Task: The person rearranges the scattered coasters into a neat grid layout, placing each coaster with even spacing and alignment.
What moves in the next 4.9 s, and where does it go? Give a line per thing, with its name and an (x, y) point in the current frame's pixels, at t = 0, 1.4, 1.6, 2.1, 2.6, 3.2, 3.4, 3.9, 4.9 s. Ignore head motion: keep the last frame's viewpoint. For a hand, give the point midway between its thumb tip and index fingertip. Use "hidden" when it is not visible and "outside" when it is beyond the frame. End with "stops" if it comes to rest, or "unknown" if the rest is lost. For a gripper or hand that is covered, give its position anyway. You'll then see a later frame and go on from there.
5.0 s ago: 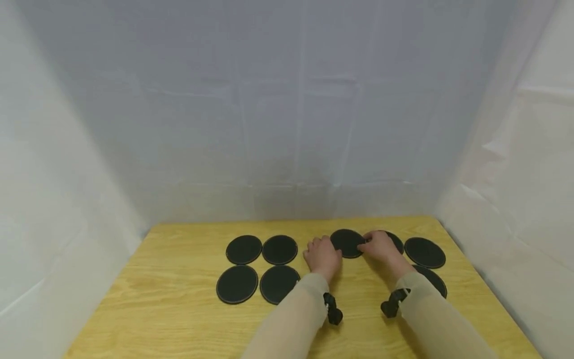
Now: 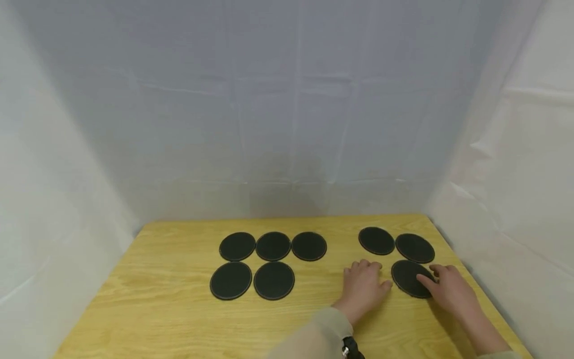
round black coaster: (413, 278) (412, 279) (410, 279) (387, 272) (359, 268) (332, 271) (326, 272) (322, 277) (316, 279)
left hand: (375, 271) (384, 276) (383, 276) (361, 269) (334, 267) (309, 270) (302, 270) (296, 276) (291, 273)
right hand: (413, 269) (416, 273) (416, 271) (394, 263) (365, 259) (338, 260) (332, 260) (327, 263) (322, 271)

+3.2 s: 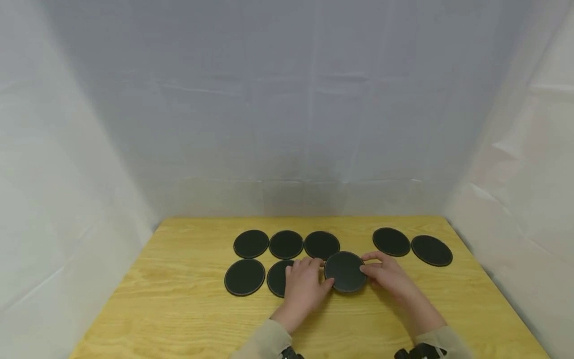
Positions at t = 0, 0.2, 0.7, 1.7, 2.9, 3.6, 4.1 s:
round black coaster: (345, 271) (339, 272) (334, 277) (329, 279) stops
left hand: (321, 269) (315, 269) (308, 275) (303, 272) (301, 268) (335, 255) (359, 247)
right hand: (351, 260) (345, 260) (340, 264) (335, 271) (335, 269) (375, 252) (394, 244)

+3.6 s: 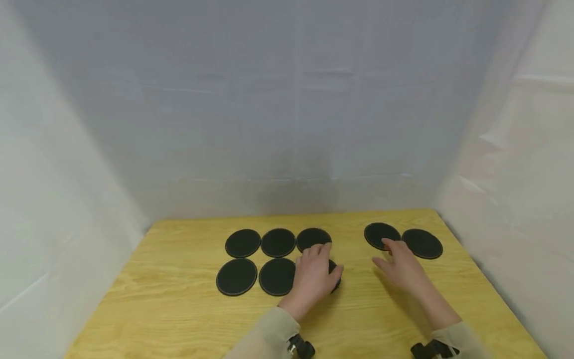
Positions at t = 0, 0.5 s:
left hand: (327, 252) (351, 243)
right hand: (367, 248) (385, 239)

